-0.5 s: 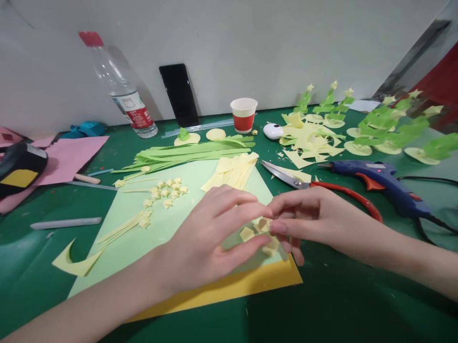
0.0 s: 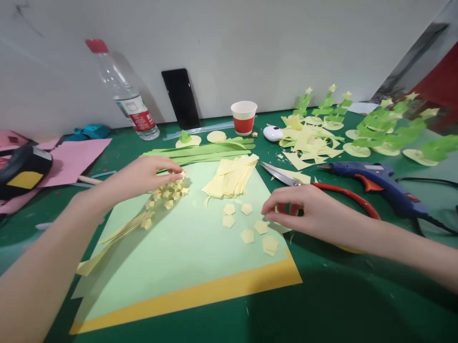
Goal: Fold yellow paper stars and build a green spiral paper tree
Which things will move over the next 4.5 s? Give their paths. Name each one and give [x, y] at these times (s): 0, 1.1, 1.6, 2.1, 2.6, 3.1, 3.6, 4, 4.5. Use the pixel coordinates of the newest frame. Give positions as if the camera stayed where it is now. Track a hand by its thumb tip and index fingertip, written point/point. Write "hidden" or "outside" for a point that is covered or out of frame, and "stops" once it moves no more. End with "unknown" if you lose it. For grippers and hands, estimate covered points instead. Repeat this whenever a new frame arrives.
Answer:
yellow paper star: [182, 175] [187, 184] stops
yellow paper star: [261, 227] [262, 226] [265, 227] [270, 226] [280, 232] [282, 237] [285, 250] [284, 257] [279, 260]
left hand: [186, 174]/[183, 176] [258, 225]/[260, 229] [266, 221]/[259, 261] [269, 226]/[264, 274] [269, 229]/[262, 261] [274, 246]/[260, 245] [270, 250]/[247, 272] [262, 244]/[249, 282] [258, 250]/[243, 298]
right hand: [266, 215]/[263, 223] [263, 226]/[267, 232] [269, 234]/[264, 235] [276, 226]/[263, 220] [279, 239]/[269, 226] [281, 237]/[275, 232] [290, 255]/[273, 253] [283, 264]/[265, 256] [295, 274]/[268, 255]

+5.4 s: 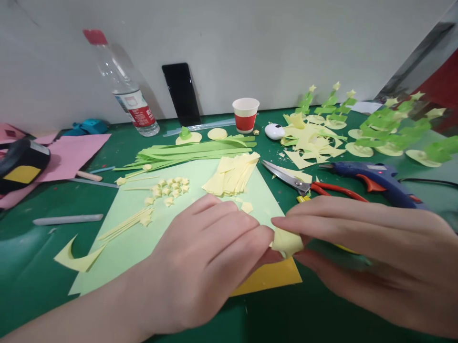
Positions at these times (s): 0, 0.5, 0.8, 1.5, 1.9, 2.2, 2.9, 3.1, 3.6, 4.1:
yellow paper star: [286, 242] [283, 247] [286, 245] [281, 238] [280, 235] [279, 235] [276, 242] [281, 236] [280, 241] [280, 264]
left hand: [279, 240]/[261, 251] [255, 242]/[249, 273] [260, 240]/[257, 261] [274, 245]/[265, 247] [273, 243]/[269, 236] [261, 242]/[266, 240] [263, 256]/[246, 282] [266, 250]/[256, 263] [263, 244]/[255, 256] [243, 254]/[250, 282]
right hand: [307, 240]/[278, 241] [308, 250]/[281, 258] unknown

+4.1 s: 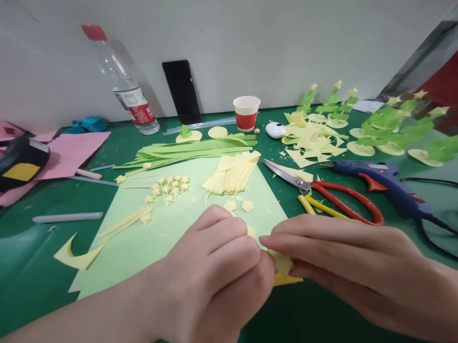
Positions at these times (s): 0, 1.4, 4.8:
left hand: [245, 252]/[251, 281] [264, 262]/[231, 299] [261, 266]/[264, 275]

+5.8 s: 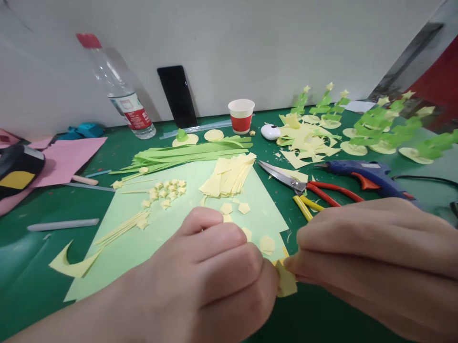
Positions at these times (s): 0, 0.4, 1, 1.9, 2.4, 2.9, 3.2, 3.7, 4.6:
yellow paper star: hidden hidden [279, 249] [291, 280] [266, 233] [257, 234] [248, 240] [149, 202] [155, 202]

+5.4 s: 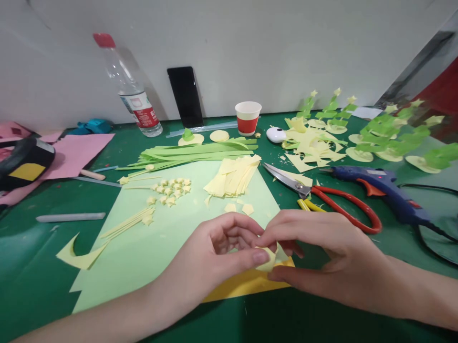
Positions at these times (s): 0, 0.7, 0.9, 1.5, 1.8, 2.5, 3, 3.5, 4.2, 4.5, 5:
yellow paper star: [265, 258] [274, 254] [272, 254] [270, 254] [270, 255] [268, 263] [277, 256] [277, 253] [275, 261] [276, 258] [280, 265]
left hand: [267, 254]/[264, 244] [262, 248]/[259, 281] [265, 250]/[255, 287] [257, 257]/[254, 263] [248, 256]/[251, 270] [249, 258]/[245, 283] [258, 252]/[260, 264] [270, 258]/[257, 265] [245, 256]/[258, 272] [255, 248]/[264, 259] [269, 266]/[258, 272]
right hand: [266, 264]/[257, 257] [266, 256]/[272, 245] [270, 260]/[266, 254] [267, 266]/[263, 256] [266, 264]/[257, 258] [266, 270]/[254, 262] [281, 277]/[259, 257] [269, 275]/[268, 258] [279, 276]/[273, 263] [276, 280]/[268, 257] [277, 284]/[278, 270]

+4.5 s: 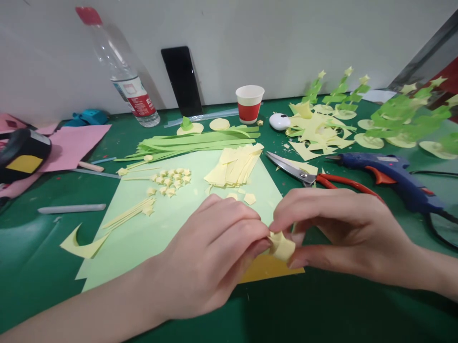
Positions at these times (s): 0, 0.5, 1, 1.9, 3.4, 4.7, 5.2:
yellow paper star: [282, 247] [286, 255] [280, 263] [288, 258] [284, 265] [285, 255] [288, 283]
left hand: [258, 237]/[268, 248] [274, 255]/[262, 261] [256, 263]/[259, 281] [273, 257]/[260, 266] [262, 264]/[262, 275] [277, 254]/[261, 258] [263, 272]/[265, 287]
right hand: [281, 270]/[273, 246] [282, 274]/[283, 259] [275, 288]/[289, 265] [285, 294]/[285, 265] [273, 278]/[287, 273] unknown

